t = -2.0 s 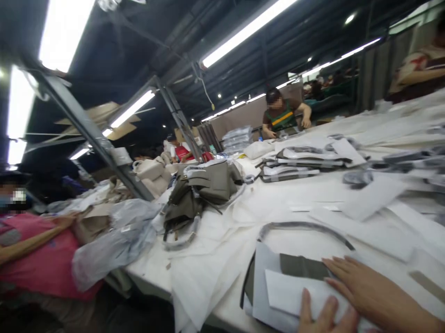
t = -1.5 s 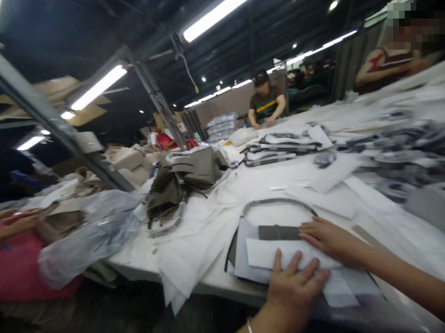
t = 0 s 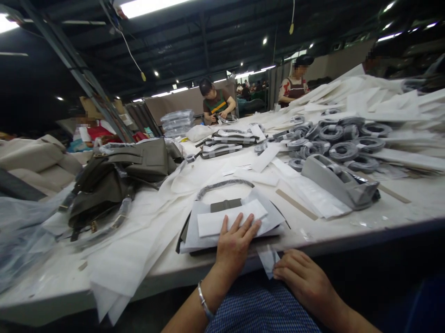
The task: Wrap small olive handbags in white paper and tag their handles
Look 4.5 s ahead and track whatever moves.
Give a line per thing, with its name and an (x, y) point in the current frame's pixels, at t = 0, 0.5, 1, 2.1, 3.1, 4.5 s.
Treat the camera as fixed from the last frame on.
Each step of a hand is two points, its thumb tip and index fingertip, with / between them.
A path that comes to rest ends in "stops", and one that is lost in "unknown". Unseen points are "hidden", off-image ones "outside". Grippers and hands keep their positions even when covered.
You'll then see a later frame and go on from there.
white tissue paper strip: (268, 261) (272, 265) (272, 265) (267, 260) (253, 218) (264, 231)
left hand: (251, 236)/(260, 222) (253, 237)/(261, 223) (254, 237)/(261, 224) (254, 238)/(260, 226) (250, 234)/(255, 228) (260, 232)/(260, 222)
right hand: (280, 272)/(277, 279) (275, 247)/(262, 236) (288, 259)/(269, 244) (280, 264)/(265, 263) (255, 218)/(257, 218) (280, 243)/(268, 236)

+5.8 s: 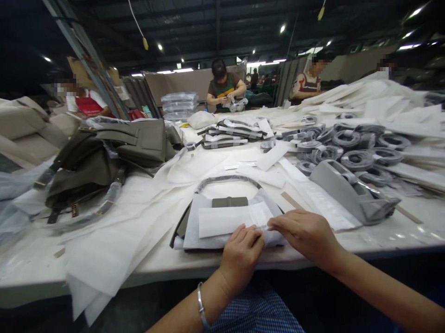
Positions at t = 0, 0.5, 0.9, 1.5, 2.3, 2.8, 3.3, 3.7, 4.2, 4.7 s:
white tissue paper strip: (264, 228) (258, 219) (261, 219) (267, 220) (265, 216) stops
right hand: (276, 222)/(270, 227) (257, 217)/(257, 217) (256, 217)/(257, 216) (260, 212)/(258, 212) (362, 177)/(369, 186) unknown

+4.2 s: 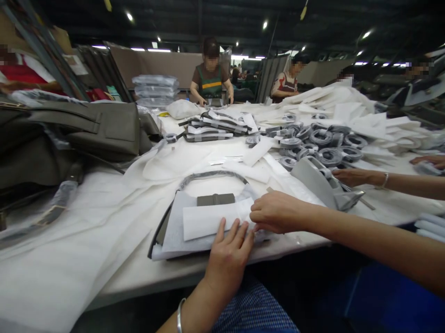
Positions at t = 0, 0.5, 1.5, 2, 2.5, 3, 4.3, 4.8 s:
small olive handbag wrapped in white paper: (214, 220) (212, 220) (214, 219) (218, 217) (222, 216) (230, 212) (224, 209) (218, 195)
right hand: (257, 223)/(260, 225) (248, 220)/(249, 216) (238, 202)/(229, 190) unknown

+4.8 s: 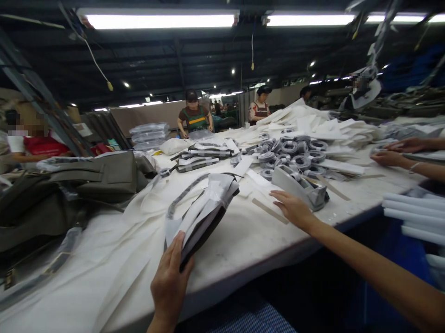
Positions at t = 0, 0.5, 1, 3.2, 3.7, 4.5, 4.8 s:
small olive handbag wrapped in white paper: (203, 213) (204, 211) (203, 214) (223, 231) (221, 231) (226, 225) (225, 226)
white tissue paper strip: (268, 188) (272, 192) (249, 213) hidden (224, 282) (211, 250) (215, 256)
left hand: (188, 253)/(182, 234) (189, 252)/(183, 232) (187, 250)/(181, 231) (226, 256)/(228, 250) (218, 261)/(225, 248) (220, 265)/(219, 249) (220, 272)/(214, 254)
right hand: (273, 204)/(265, 197) (276, 198)/(273, 199) (248, 243)/(250, 221) (188, 203)/(186, 197) (181, 197)/(182, 183) (220, 252)/(212, 258) (225, 264)/(217, 269)

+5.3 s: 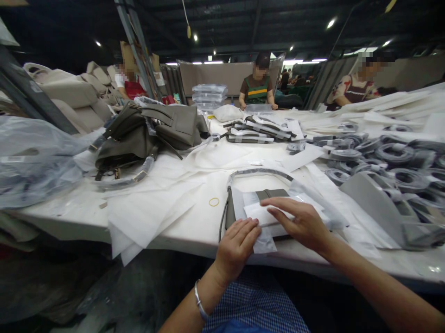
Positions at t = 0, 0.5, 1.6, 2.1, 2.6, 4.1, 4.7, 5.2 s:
small olive handbag wrapped in white paper: (280, 211) (281, 208) (280, 207) (286, 209) (288, 212) (288, 212) (290, 214) (293, 212)
white tissue paper strip: (264, 242) (264, 242) (268, 248) (260, 253) (256, 262) stops
left hand: (253, 239)/(262, 230) (254, 238)/(266, 230) (255, 238)/(266, 228) (256, 242)/(267, 228) (256, 241)/(265, 231) (255, 241)/(264, 229) (264, 235)/(272, 226) (270, 220)/(274, 223)
right hand: (270, 210)/(261, 204) (246, 202)/(244, 206) (287, 257)/(278, 249) (266, 253)/(264, 258) (266, 273)/(264, 279) (271, 239)/(270, 207) (272, 238)/(265, 214) (272, 242)/(267, 213)

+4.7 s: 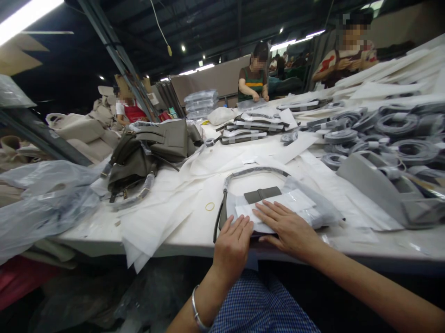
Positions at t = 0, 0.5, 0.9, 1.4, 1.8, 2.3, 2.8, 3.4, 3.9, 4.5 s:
small olive handbag wrapped in white paper: (274, 209) (276, 207) (276, 207) (277, 208) (276, 208) (273, 210) (272, 211) (271, 207) (271, 206) (265, 203)
white tissue paper strip: (252, 261) (252, 261) (252, 261) (252, 261) (252, 261) (247, 256) (250, 267) (266, 268) (260, 252) (252, 225)
left hand: (248, 233)/(256, 223) (251, 218)/(257, 220) (262, 237)/(268, 228) (257, 229)/(261, 219) (253, 237)/(256, 223) (253, 241)/(257, 226) (252, 241)/(256, 228) (250, 238)/(256, 226) (250, 239)/(255, 227) (243, 232)/(249, 229)
right hand: (262, 234)/(253, 212) (262, 238)/(254, 211) (260, 242)/(255, 211) (263, 239)/(252, 213) (259, 246)/(253, 214) (270, 275)/(253, 270) (259, 265)/(248, 262) (277, 264)/(263, 263) (271, 245)/(254, 245) (256, 218)/(256, 222)

